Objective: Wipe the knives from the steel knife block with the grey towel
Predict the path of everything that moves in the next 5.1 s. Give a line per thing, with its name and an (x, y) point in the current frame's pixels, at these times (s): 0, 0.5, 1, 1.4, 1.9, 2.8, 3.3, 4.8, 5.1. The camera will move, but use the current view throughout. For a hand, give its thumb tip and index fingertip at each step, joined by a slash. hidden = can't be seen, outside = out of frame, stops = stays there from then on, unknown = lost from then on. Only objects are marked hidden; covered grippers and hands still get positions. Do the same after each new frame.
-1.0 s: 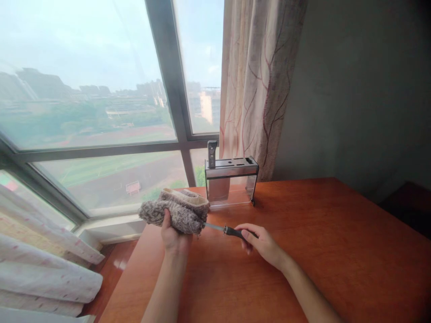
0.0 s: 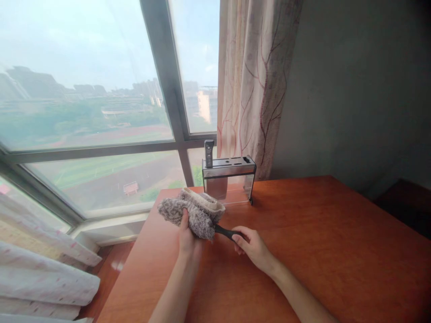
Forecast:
grey fluffy towel: (193, 213) (193, 213) (178, 211) (172, 213) (182, 216) (189, 218) (184, 214) (192, 214) (197, 213)
honing steel with black handle: (210, 225) (211, 224) (210, 223) (211, 219) (223, 219) (230, 217) (227, 215) (210, 228) (212, 225)
left hand: (187, 211)/(191, 202) (188, 211)/(191, 202) (169, 210)/(175, 200) (162, 212)/(169, 202) (166, 213)/(182, 197) (177, 213)/(187, 199) (170, 211)/(180, 197) (184, 210)/(188, 203) (194, 209)/(197, 202)
right hand: (233, 236)/(230, 239) (233, 240)/(228, 230) (249, 223)/(247, 241) (250, 224)/(245, 217) (261, 211)/(257, 221) (266, 209)/(260, 211) (261, 214)/(258, 208) (233, 245)/(228, 232) (238, 236)/(229, 236)

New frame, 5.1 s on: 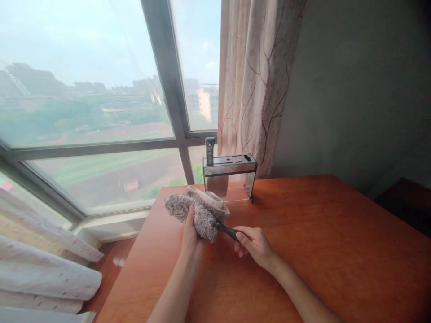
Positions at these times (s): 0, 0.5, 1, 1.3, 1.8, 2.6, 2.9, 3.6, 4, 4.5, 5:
grey fluffy towel: (197, 211) (189, 209) (179, 209) (179, 209) (195, 209) (189, 211) (182, 211) (190, 211) (179, 209) (202, 209) (193, 209)
honing steel with black handle: (213, 223) (208, 223) (206, 223) (206, 224) (212, 223) (206, 228) (202, 228) (207, 226) (201, 223) (217, 217) (212, 214)
left hand: (194, 207)/(197, 200) (184, 206)/(187, 199) (173, 205)/(178, 196) (172, 207)/(178, 198) (198, 209)/(201, 202) (191, 209)/(197, 200) (185, 208)/(190, 200) (192, 207)/(195, 201) (180, 204)/(183, 200) (211, 211)/(207, 206) (207, 209)/(200, 203)
right hand: (238, 233)/(230, 233) (233, 242)/(228, 229) (239, 234)/(232, 236) (233, 240)/(229, 243) (234, 237)/(229, 236) (228, 246)/(224, 254) (225, 248)/(221, 239) (232, 230)/(230, 246) (230, 243)/(224, 231) (241, 226)/(237, 225) (238, 232)/(233, 220)

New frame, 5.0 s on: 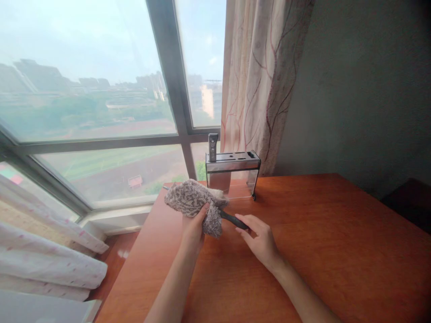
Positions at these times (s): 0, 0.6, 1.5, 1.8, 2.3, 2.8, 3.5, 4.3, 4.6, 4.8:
grey fluffy towel: (195, 205) (184, 203) (194, 203) (183, 204) (194, 207) (184, 206) (186, 207) (170, 206) (173, 205) (183, 204)
honing steel with black handle: (214, 210) (212, 210) (216, 211) (214, 211) (215, 213) (215, 212) (215, 213) (218, 210) (219, 211) (229, 207)
left hand: (209, 205)/(203, 199) (192, 201)/(189, 197) (204, 204)/(200, 199) (188, 201)/(189, 197) (198, 203)/(198, 199) (186, 201)/(186, 197) (187, 203)/(190, 198) (168, 202)/(174, 194) (175, 201)/(178, 195) (188, 201)/(188, 196)
right hand: (240, 228)/(235, 217) (253, 215)/(250, 233) (250, 215)/(246, 230) (255, 213)/(250, 227) (244, 225)/(242, 220) (257, 214)/(250, 221) (254, 216)/(249, 215) (255, 216)/(253, 210) (257, 216)/(255, 210) (267, 209)/(264, 204)

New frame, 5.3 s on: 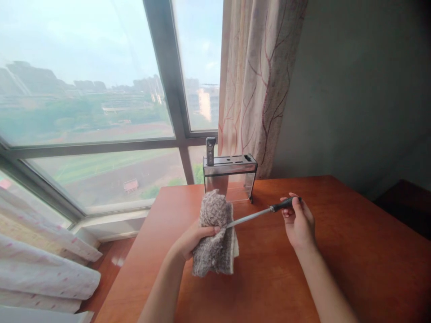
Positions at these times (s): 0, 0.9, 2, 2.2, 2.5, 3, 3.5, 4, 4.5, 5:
grey fluffy towel: (215, 235) (242, 261) (183, 207) (166, 209) (168, 207) (183, 205) (189, 206) (176, 206) (204, 210) (208, 212)
honing steel with black handle: (259, 214) (258, 216) (232, 207) (217, 211) (220, 211) (218, 209) (214, 216) (211, 213) (215, 212) (216, 217)
left hand: (215, 229)/(216, 218) (246, 264)/(253, 245) (182, 203)/(185, 198) (164, 204)/(171, 196) (168, 205)/(171, 196) (187, 206)/(185, 197) (192, 206)/(192, 198) (178, 204)/(180, 195) (210, 210)/(212, 205) (211, 212)/(214, 209)
right hand: (296, 200)/(291, 195) (271, 192)/(267, 192) (267, 202)/(269, 199) (252, 212)/(254, 209) (258, 206)/(251, 213) (254, 209)/(245, 213) (239, 221)/(233, 220) (242, 220)/(238, 214) (236, 227)/(233, 219) (236, 231)/(232, 218)

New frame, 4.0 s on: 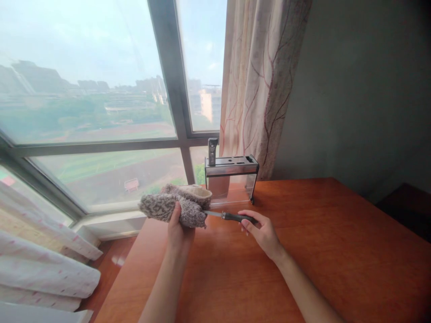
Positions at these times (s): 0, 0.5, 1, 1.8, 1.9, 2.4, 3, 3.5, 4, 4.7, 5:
grey fluffy towel: (177, 205) (206, 210) (209, 212) (230, 213) (239, 211) (268, 208) (263, 214) (264, 215) (268, 210) (268, 210) (261, 209)
honing steel with black handle: (212, 214) (217, 213) (217, 217) (242, 209) (250, 205) (272, 199) (270, 200) (257, 203) (266, 212) (264, 209) (258, 206)
left hand: (179, 203)/(181, 195) (211, 210)/(213, 205) (212, 213)/(216, 209) (232, 224)/(231, 211) (233, 224)/(230, 212) (243, 228)/(240, 237) (252, 239)/(249, 252) (236, 230)/(239, 244) (248, 245)/(242, 255) (243, 237)/(243, 249) (238, 231)/(238, 242)
right hand: (243, 221)/(239, 215) (238, 227)/(234, 220) (237, 232)/(233, 218) (243, 224)/(242, 210) (253, 217)/(251, 206) (291, 202)/(273, 194) (270, 204)/(267, 198) (277, 202)/(264, 200) (285, 202)/(271, 197) (284, 200)/(269, 197) (274, 207)/(269, 201)

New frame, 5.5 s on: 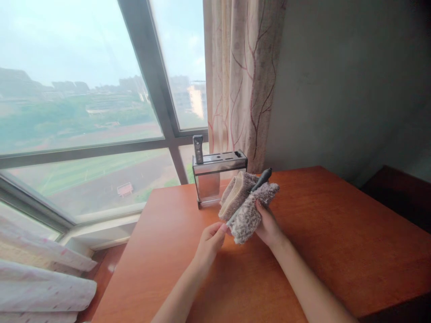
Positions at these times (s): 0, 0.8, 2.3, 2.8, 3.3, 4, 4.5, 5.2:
grey fluffy towel: (247, 205) hidden (248, 211) (249, 209) (250, 208) (252, 206) (249, 205) (259, 197)
left hand: (225, 224)/(229, 236) (228, 228)/(230, 239) (229, 228)/(233, 246) (230, 228)/(231, 240) (229, 228)/(230, 240) (226, 226)/(228, 243) (232, 231)/(233, 248) (227, 230)/(225, 242)

